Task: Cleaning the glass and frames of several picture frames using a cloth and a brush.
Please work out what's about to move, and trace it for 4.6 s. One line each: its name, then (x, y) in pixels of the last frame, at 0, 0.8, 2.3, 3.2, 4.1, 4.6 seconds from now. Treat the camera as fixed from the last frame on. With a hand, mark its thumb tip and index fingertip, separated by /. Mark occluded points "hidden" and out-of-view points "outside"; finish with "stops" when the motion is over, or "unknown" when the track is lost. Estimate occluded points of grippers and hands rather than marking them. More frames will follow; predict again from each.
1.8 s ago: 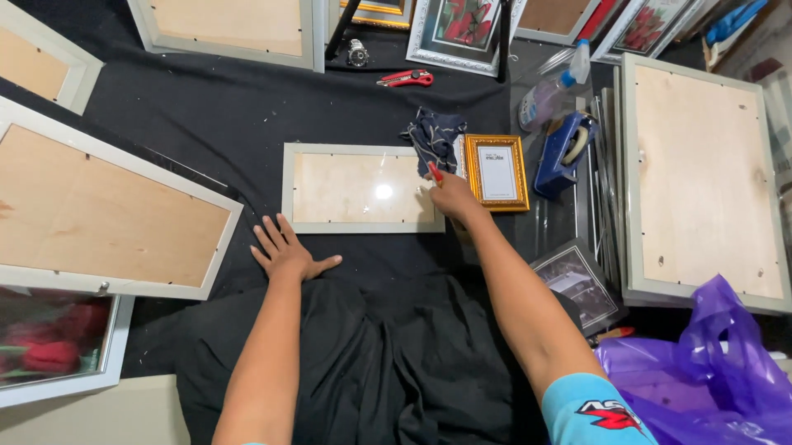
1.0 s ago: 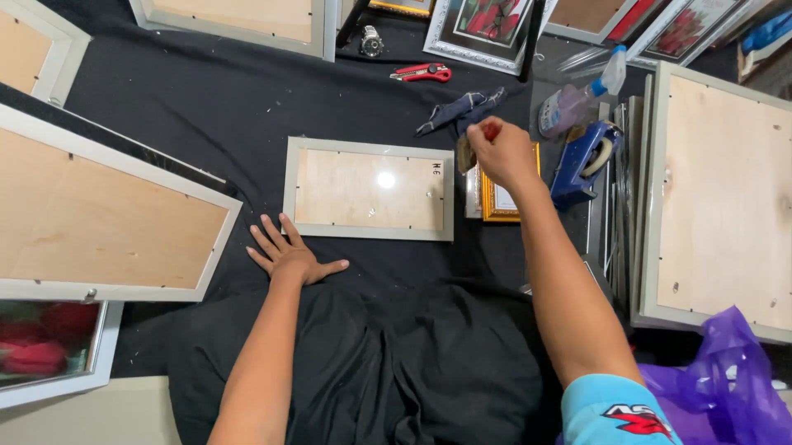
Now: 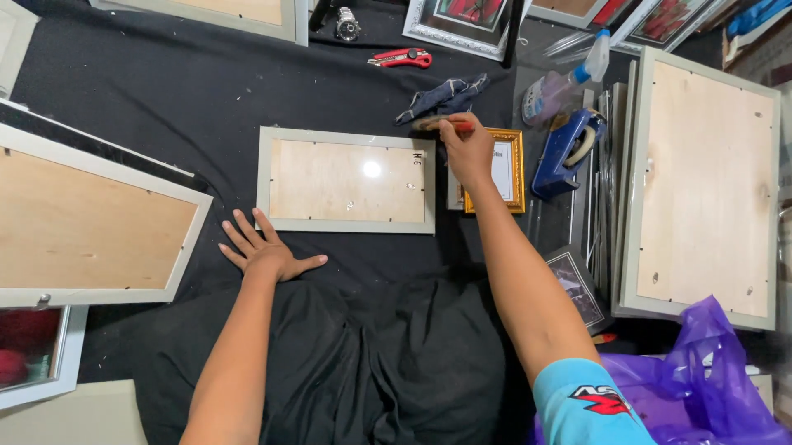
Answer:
paintbrush with red-tipped wooden handle: (443, 124) (419, 177) (392, 120) (308, 207) (202, 172) (192, 175)
left hand: (323, 265)/(255, 208) (324, 268)/(255, 211) (324, 266)/(257, 210) (325, 266)/(257, 208) (323, 262)/(256, 209) (313, 253)/(250, 209)
right hand: (444, 123)/(448, 123) (411, 165)/(415, 179) (411, 127)/(417, 122) (342, 190)/(360, 201) (283, 158)/(305, 164) (255, 172)/(272, 174)

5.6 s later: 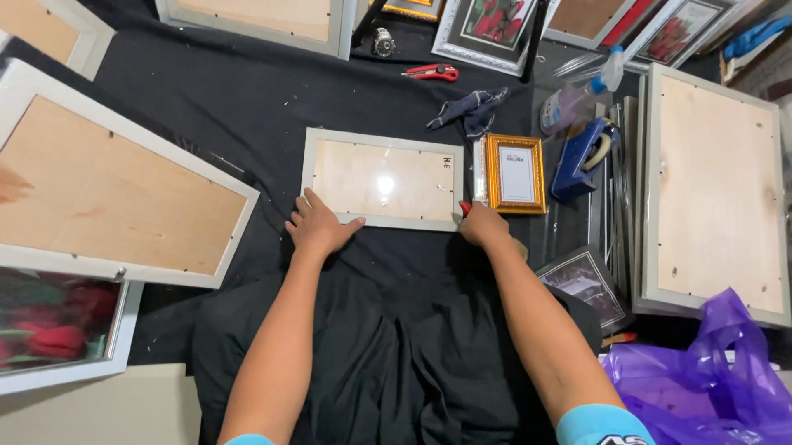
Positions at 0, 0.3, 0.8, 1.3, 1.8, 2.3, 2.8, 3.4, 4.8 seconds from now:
dark grey picture frame with gold trim and plywood back: (384, 180) (384, 175) (386, 174) (387, 139) (367, 158) (359, 172) (350, 159) (382, 166) (379, 157)
paintbrush with red-tipped wooden handle: (493, 232) (475, 191) (475, 191) (475, 191) (475, 191) (475, 191) (468, 198) (473, 134) (292, 140)
left hand: (366, 218)/(305, 189) (346, 178)/(301, 171) (323, 161)/(303, 168) (298, 140)/(290, 135) (279, 142)/(278, 145) (281, 148)/(279, 164) (279, 145)/(281, 162) (311, 151)/(304, 161) (289, 139)/(285, 153)
right hand: (464, 221)/(471, 212) (453, 204)/(463, 196) (454, 174)/(465, 184) (479, 143)/(477, 147) (464, 166)/(464, 151) (441, 177)/(447, 164) (450, 216)/(461, 200) (471, 166)/(470, 171) (317, 172)/(316, 170)

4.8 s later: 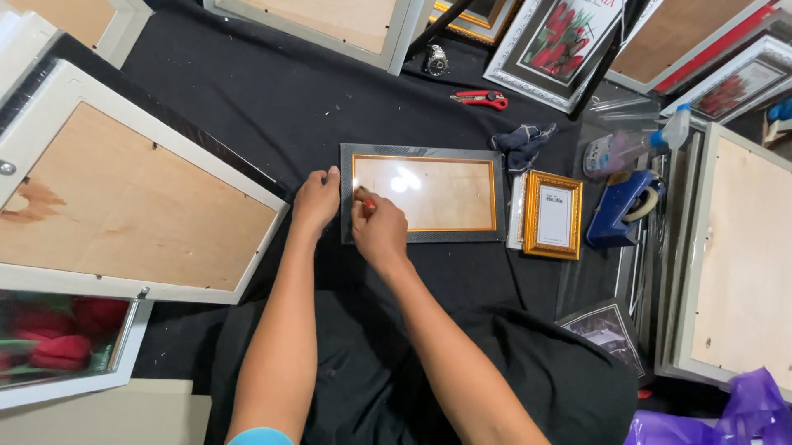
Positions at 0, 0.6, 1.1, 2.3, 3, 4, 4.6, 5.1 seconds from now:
paintbrush with red-tipped wooden handle: (366, 201) (408, 192) (496, 150) (388, 161) (505, 277) (519, 292) stops
dark blue checked cloth: (522, 145) (522, 145) (522, 145) (522, 145) (522, 145) (522, 145) (537, 141) (474, 218)
left hand: (333, 166)/(323, 175) (332, 161)/(327, 172) (327, 159)/(328, 172) (335, 166)/(327, 173) (362, 191)/(337, 184) (367, 196)/(339, 184) (367, 193)/(338, 184) (369, 203)/(338, 188)
right hand: (357, 203)/(355, 199) (410, 190)/(410, 191) (494, 152)/(494, 147) (387, 160)/(385, 157) (477, 283)/(482, 278) (499, 190)/(508, 179) (548, 161)/(554, 140) (496, 219)/(491, 210)

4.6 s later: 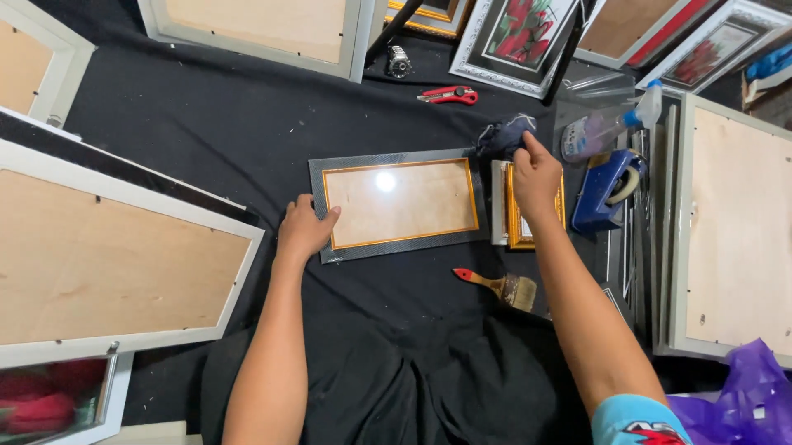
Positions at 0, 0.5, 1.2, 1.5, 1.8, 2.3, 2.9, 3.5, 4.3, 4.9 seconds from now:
dark blue checked cloth: (507, 136) (451, 222) (455, 208) (480, 212) (410, 233) (392, 244) (371, 232) (342, 196) (397, 233) (397, 210)
left hand: (339, 208)/(311, 201) (343, 218)/(311, 205) (337, 208)/(314, 202) (339, 213)/(315, 200) (367, 263)/(316, 207) (371, 267)/(321, 211) (359, 263)/(320, 210) (365, 263)/(320, 211) stops
right hand: (520, 156)/(524, 133) (473, 220)/(468, 211) (436, 238)/(440, 210) (450, 230)/(475, 207) (390, 272)/(400, 237) (372, 291)/(380, 259) (347, 281)/(361, 244) (321, 237)/(330, 206) (375, 292)/(379, 255) (371, 279)/(375, 243)

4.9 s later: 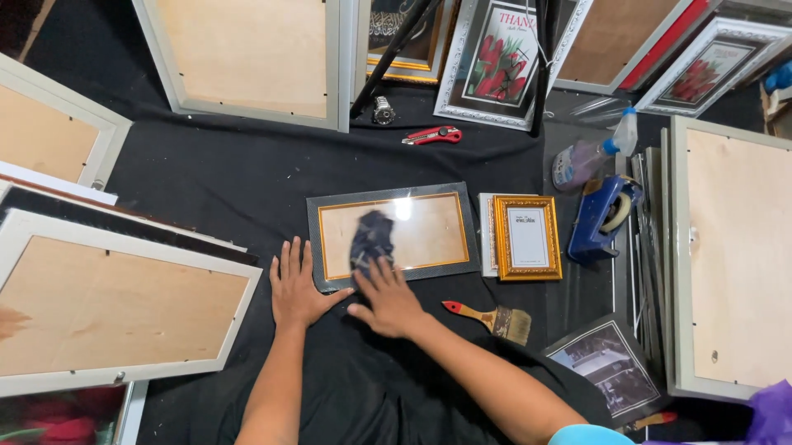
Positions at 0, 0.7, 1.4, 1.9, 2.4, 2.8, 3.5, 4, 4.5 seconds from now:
dark blue checked cloth: (372, 242) (379, 226) (316, 196) (363, 267) (457, 195) (461, 216) (384, 250) (340, 226) (445, 189)
left hand: (353, 292)/(309, 242) (353, 294)/(309, 243) (354, 296)/(310, 245) (347, 291)/(306, 242) (354, 292)/(308, 243) (353, 290)/(307, 243) (349, 291)/(306, 242) (338, 284)/(306, 244) (351, 291)/(307, 243)
right hand: (347, 308)/(357, 273) (365, 280)/(372, 252) (289, 240)/(296, 220) (370, 314)/(374, 287) (436, 230)/(457, 205) (435, 260)/(459, 236) (376, 295)/(389, 259) (305, 285)/(324, 252) (423, 211)/(446, 187)

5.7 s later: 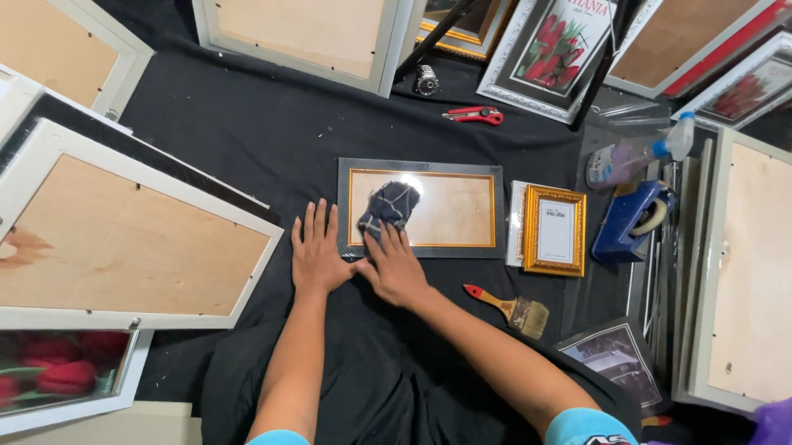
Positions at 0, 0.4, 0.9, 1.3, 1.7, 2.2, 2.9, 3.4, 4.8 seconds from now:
dark grey picture frame with gold trim and plywood back: (421, 209) (421, 209) (421, 209) (421, 209) (421, 209) (421, 209) (422, 212) (386, 198) (440, 213)
dark blue checked cloth: (389, 209) (388, 154) (460, 216) (465, 230) (470, 214) (496, 200) (499, 193) (501, 191) (425, 254)
left hand: (371, 264)/(335, 208) (373, 262)/(332, 207) (371, 261)/(330, 206) (372, 260)/(331, 205) (372, 259)/(332, 205) (377, 258)/(334, 205) (366, 199)/(344, 200) (301, 188)/(306, 183) (263, 170)/(334, 174)
right hand: (356, 264)/(366, 232) (376, 200)/(379, 168) (420, 272)/(446, 240) (409, 271)/(447, 249) (428, 242)/(468, 229) (457, 217)/(497, 205) (486, 206)/(505, 202) (493, 203)/(498, 198) (547, 214)/(530, 183)

